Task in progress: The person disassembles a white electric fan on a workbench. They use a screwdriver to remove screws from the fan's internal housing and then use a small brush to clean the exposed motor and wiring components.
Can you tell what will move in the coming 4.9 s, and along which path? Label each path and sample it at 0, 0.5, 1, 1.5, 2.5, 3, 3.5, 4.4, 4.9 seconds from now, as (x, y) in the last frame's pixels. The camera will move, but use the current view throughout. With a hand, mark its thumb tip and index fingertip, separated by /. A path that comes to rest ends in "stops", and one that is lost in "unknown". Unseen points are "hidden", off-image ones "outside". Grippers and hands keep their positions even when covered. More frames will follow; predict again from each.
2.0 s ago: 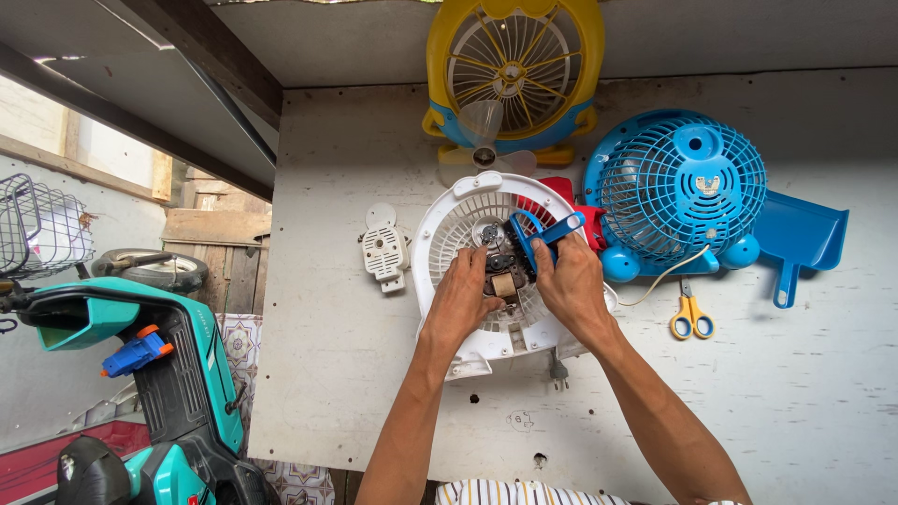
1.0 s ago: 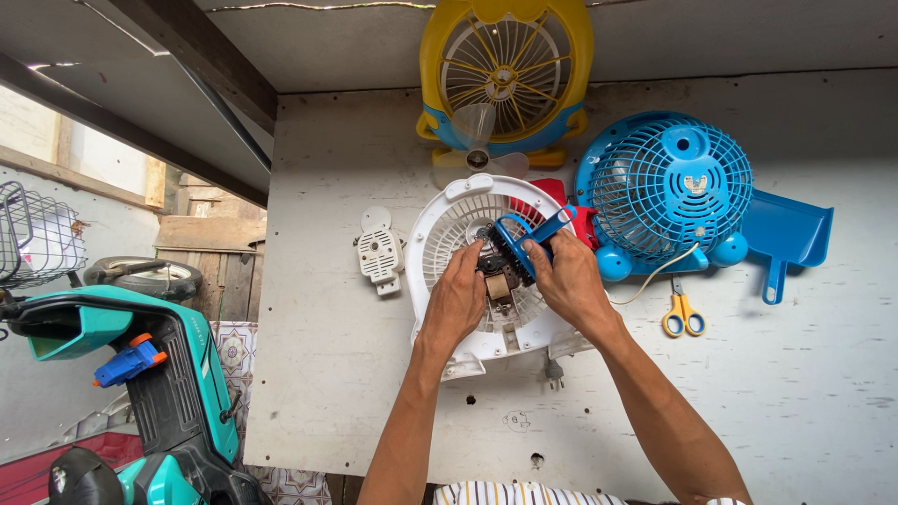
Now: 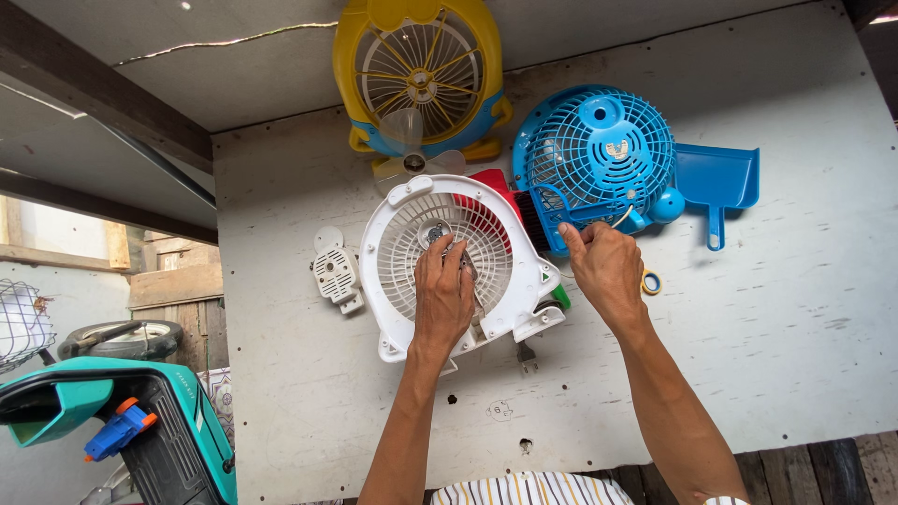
small blue hand brush: (564, 220) (535, 315) stops
green-handled screwdriver: (560, 295) (567, 282) (571, 280) (607, 273) (484, 261) (475, 260) (448, 249) stops
left hand: (468, 269)/(463, 242) (534, 265)/(547, 241) (546, 262)/(561, 240) (537, 259)/(545, 234) (448, 280)/(436, 251) (449, 271)/(447, 251) (451, 266)/(452, 267) stops
right hand: (561, 232)/(579, 253) (567, 286)/(577, 288) (570, 291)/(577, 284) (612, 278)/(617, 271) (488, 259)/(494, 249) (475, 258)/(479, 249) (435, 256)/(454, 243) (438, 252)/(457, 247) (434, 259)/(456, 249)

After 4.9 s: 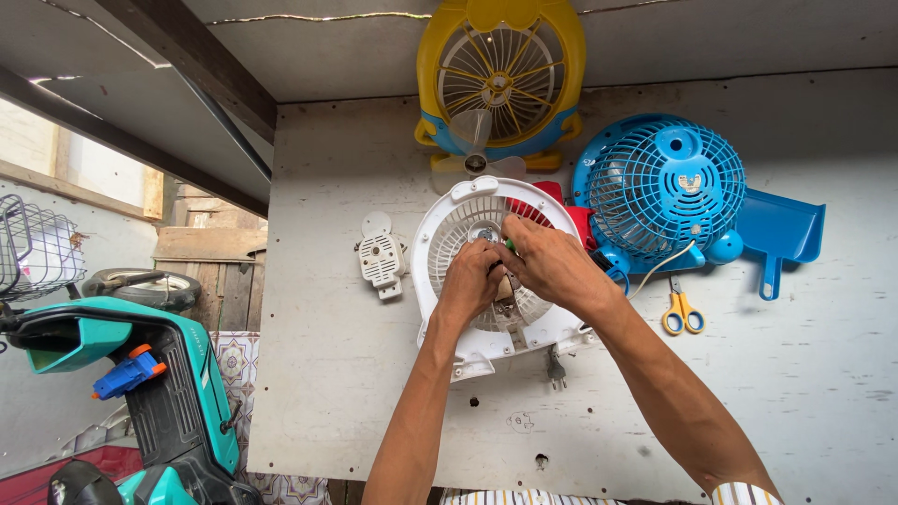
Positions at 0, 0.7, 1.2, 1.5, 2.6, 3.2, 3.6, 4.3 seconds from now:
left hand: (502, 268)/(503, 261) (481, 268)/(502, 256) (490, 267)/(503, 260) (488, 267)/(504, 258) (475, 267)/(493, 226) (465, 261)/(469, 220) (478, 278)/(496, 231) (474, 271)/(488, 227)
right hand: (496, 249)/(518, 243) (501, 251)/(504, 236) (501, 254)/(503, 242) (498, 244)/(514, 235) (499, 241)/(505, 228) stops

